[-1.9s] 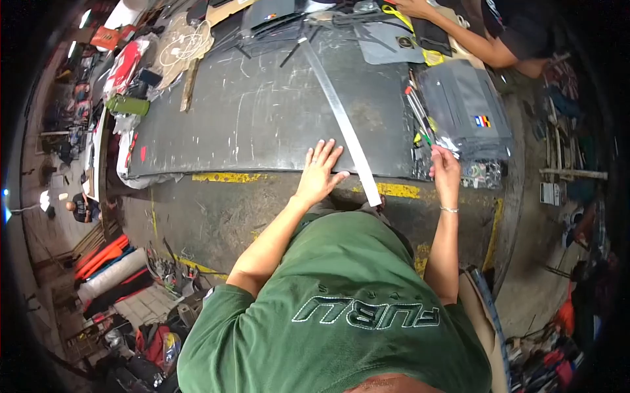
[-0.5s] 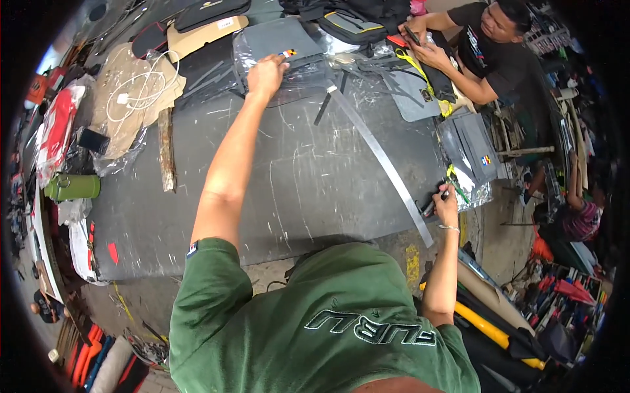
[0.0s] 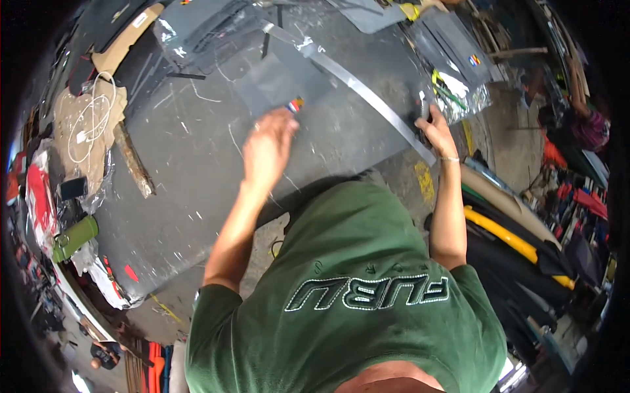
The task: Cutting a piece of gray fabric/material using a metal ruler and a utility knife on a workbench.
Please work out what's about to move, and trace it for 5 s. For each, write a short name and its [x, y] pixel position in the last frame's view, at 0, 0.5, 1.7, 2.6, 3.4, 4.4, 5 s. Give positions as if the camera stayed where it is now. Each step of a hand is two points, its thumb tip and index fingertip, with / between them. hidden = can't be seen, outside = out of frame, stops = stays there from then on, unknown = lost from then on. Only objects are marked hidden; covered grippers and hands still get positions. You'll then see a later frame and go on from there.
gray fabric panel with colorful flag patch: [282, 85] [327, 136] [339, 117] [337, 125] stops
long metal ruler: [358, 87] [367, 97] [390, 96] [363, 132] stops
utility knife with dark handle: [425, 108] [424, 143] [422, 164] [395, 176] [393, 168] [393, 154] [387, 155]
left hand: [298, 126]/[291, 118] [335, 139]/[322, 107] [342, 115]/[312, 87] [353, 98]/[329, 67] [348, 104]/[332, 75] [349, 111]/[329, 75] [353, 113]/[332, 77]
right hand: [419, 121]/[422, 108] [417, 151]/[431, 151] [413, 160]/[412, 164] [390, 176]/[394, 176] [385, 169]/[388, 167] [386, 152]/[384, 153] [381, 155]/[383, 152]

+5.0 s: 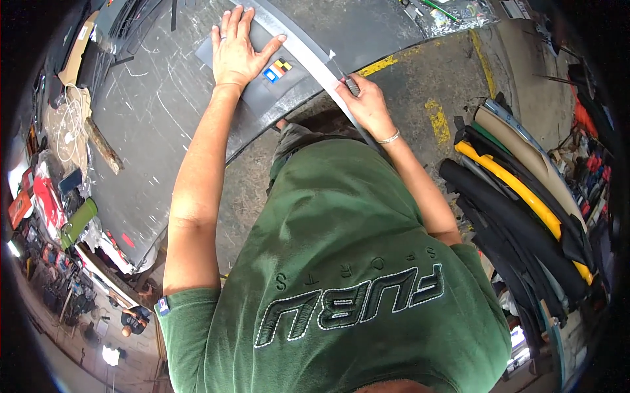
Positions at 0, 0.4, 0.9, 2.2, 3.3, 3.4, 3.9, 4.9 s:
long metal ruler: [313, 63] [315, 65] [314, 67] [316, 67] [304, 53] [303, 53] [305, 55] [307, 57]
utility knife with dark handle: [350, 84] [354, 83] [355, 83] [357, 84] stops
right hand: [339, 85]/[347, 81] [340, 81]/[347, 84] [340, 80]/[348, 84] [341, 82]/[349, 83] [347, 86]/[355, 94] [346, 85]/[356, 95] [346, 85]/[353, 88] [343, 85]/[350, 91]

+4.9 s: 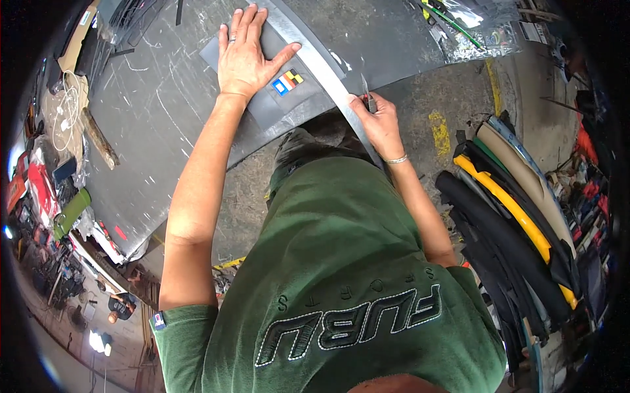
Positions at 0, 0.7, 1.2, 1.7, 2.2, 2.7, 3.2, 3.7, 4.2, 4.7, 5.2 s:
utility knife with dark handle: [370, 101] [370, 102] [371, 105] [372, 107] [372, 106] [369, 103] [374, 90] [432, 119] [428, 147] stops
right hand: [352, 98]/[358, 104] [353, 98]/[358, 104] [353, 99]/[359, 104] [354, 104]/[359, 104] [354, 101]/[361, 105] [354, 98]/[362, 105] [359, 91]/[365, 93] [424, 117]/[425, 122] [424, 150]/[425, 153] [422, 148]/[424, 151] [420, 147]/[421, 149]

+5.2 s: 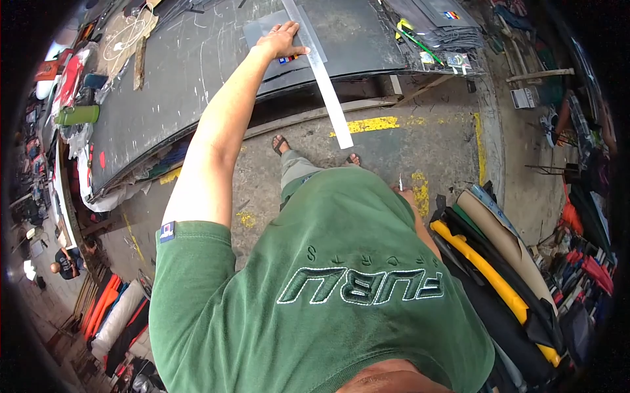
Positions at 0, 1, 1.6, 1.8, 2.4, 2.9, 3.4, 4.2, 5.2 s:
utility knife with dark handle: [401, 186] [346, 88] [344, 88] [344, 88] [345, 88] [354, 93] [322, 36] [316, 30] [320, 40]
right hand: [394, 187]/[395, 191] [334, 84]/[338, 90] [331, 84]/[335, 90] [331, 84]/[336, 90] [331, 84]/[336, 90] [343, 88]/[354, 89] [328, 45]/[329, 28] [320, 35]/[316, 21] [326, 45]/[324, 32]

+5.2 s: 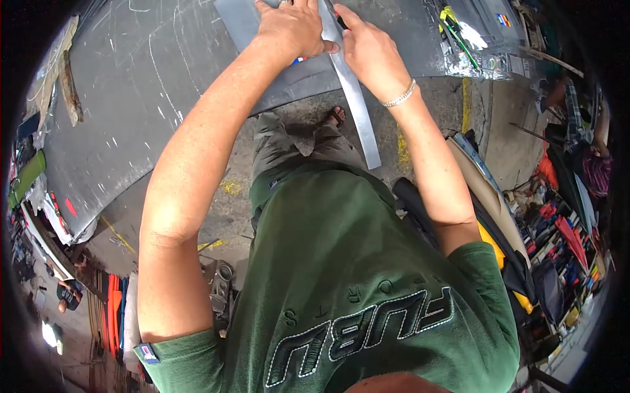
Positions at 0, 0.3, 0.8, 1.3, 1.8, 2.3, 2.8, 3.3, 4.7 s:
utility knife with dark handle: [341, 22] [356, 50] [375, 67] [408, 26] [354, 25] [340, 31] [341, 33] [342, 35] [431, 84]
left hand: [342, 51]/outside [333, 47]/outside [333, 46]/outside [328, 46]/outside [330, 37]/outside unknown
right hand: [353, 32]/[347, 9] [365, 64]/[358, 36] [381, 80]/[388, 53] [407, 32]/[405, 10] outside outside outside outside [425, 83]/[446, 77]

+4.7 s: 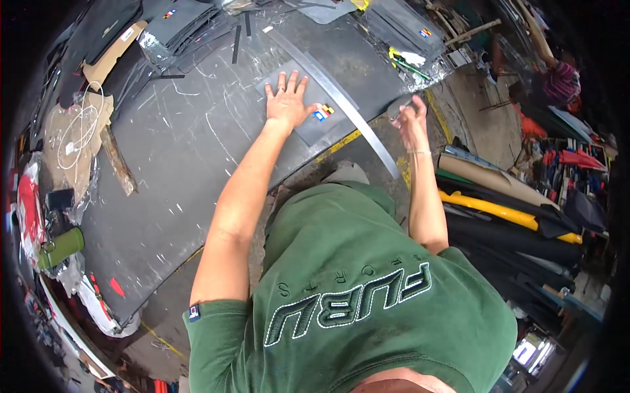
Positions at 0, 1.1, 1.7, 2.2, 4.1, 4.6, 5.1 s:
gray fabric panel with colorful flag patch: [300, 101] [347, 99] [357, 77] stops
long metal ruler: [339, 96] [369, 75] [352, 85] [367, 83] [330, 111] [327, 108] [323, 111]
utility knife with dark handle: [408, 108] [418, 122] [403, 136] [415, 138] [366, 141] [361, 134] [357, 138]
left hand: [321, 107]/[306, 77] [337, 121]/[329, 94] [466, 239]/[464, 232] [313, 176]/[314, 167] [317, 85]/[301, 64] [318, 88]/[300, 61] [307, 82]/[296, 60]
right hand: [404, 108]/[414, 98] [412, 122]/[417, 124] [398, 135]/[400, 138] [408, 135]/[415, 144] [360, 143]/[361, 145] [354, 134]/[356, 140] [348, 139]/[351, 142]

